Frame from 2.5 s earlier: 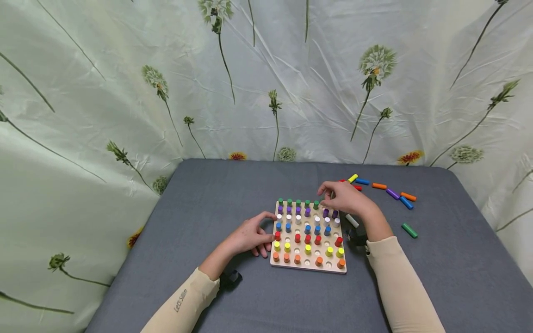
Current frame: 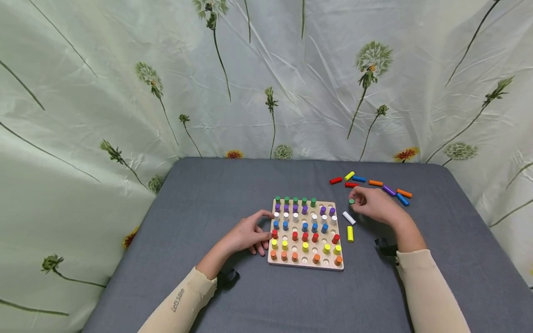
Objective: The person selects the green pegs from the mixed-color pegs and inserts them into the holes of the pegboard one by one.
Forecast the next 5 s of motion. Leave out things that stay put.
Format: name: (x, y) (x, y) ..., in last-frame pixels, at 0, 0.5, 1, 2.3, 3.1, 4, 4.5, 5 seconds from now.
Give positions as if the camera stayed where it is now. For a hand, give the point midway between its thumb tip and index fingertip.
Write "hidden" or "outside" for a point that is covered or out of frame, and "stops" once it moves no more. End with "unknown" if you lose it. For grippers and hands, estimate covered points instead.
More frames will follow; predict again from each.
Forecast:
green peg: (351, 202) (336, 198) (325, 201) stops
right hand: (350, 206) (335, 201) (324, 203) (322, 205) (357, 197) (400, 221) (405, 224) unknown

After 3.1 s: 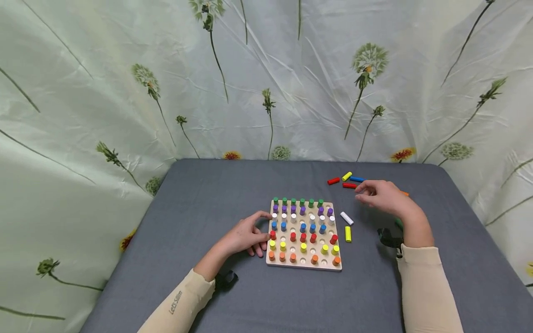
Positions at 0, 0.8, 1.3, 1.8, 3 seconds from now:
green peg: (400, 226) (400, 226) hidden hidden (333, 199)
right hand: (355, 197) (398, 221) (402, 224) unknown

